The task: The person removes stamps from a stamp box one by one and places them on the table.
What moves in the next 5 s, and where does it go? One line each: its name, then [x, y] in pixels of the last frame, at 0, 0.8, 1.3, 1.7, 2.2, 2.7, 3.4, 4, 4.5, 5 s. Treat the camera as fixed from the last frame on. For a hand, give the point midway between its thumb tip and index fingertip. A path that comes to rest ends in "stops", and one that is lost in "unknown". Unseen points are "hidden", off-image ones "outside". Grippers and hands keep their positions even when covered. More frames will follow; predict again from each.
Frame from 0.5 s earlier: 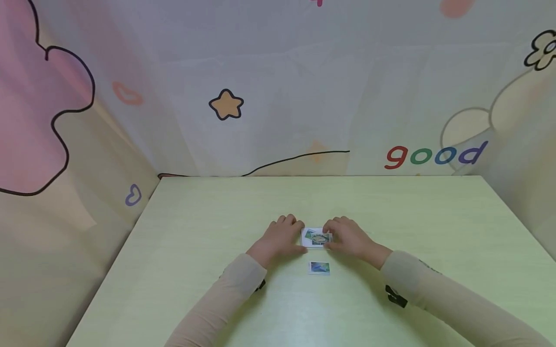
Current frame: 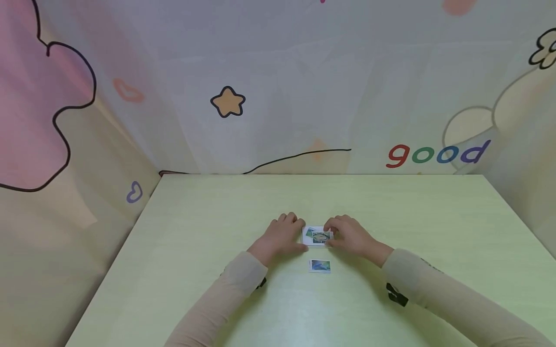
dark green and tan stamp: [321, 237] [322, 237] [322, 238] [324, 237] [325, 237] [330, 239] [337, 248] [340, 256] [343, 261] [346, 265]
right hand: [326, 233] [326, 230] [328, 231] [329, 231] [330, 230] [335, 232] [342, 240] [345, 247] [348, 252] [347, 254]

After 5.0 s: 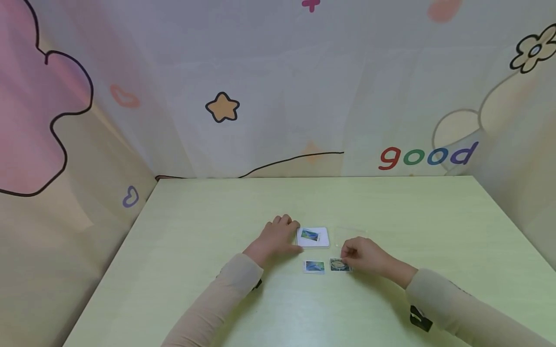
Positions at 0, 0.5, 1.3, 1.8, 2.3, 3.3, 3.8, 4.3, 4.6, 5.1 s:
right hand: [341, 254] [340, 255] [338, 256] [339, 256] [339, 254] [331, 240] [325, 234] [320, 231] [319, 228] [316, 229]

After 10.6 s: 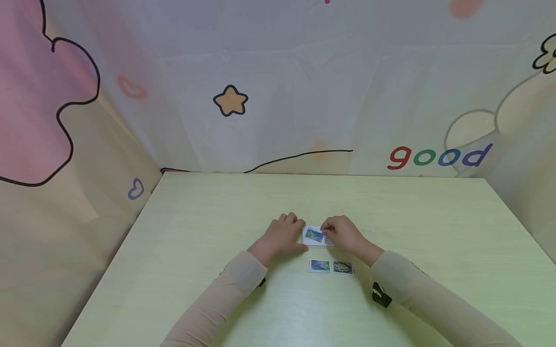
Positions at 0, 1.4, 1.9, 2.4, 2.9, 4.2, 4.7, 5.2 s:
blue and green landscape stamp: [314, 235] [325, 233] [335, 236] [348, 239] [357, 246] [368, 264] [372, 267] [370, 269]
right hand: [322, 228] [334, 226] [342, 229] [353, 230] [360, 236] [370, 253] [374, 257] [372, 260]

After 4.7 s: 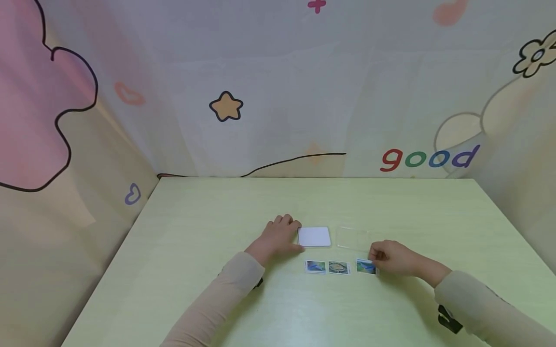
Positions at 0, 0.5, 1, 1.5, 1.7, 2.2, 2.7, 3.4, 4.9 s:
right hand: [368, 257] [366, 259] [366, 259] [366, 259] [366, 259] [364, 254] [360, 245] [356, 236] [355, 236]

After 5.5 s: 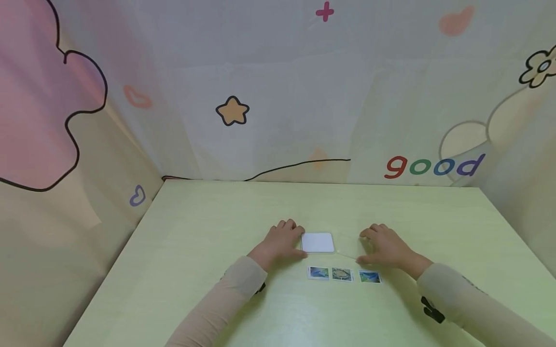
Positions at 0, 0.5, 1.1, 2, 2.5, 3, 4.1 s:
clear plastic box lid: [351, 246] [348, 241] [339, 238] [324, 238] [320, 241] stops
right hand: [356, 244] [355, 238] [347, 234] [332, 236] [327, 238] [324, 239] [322, 239]

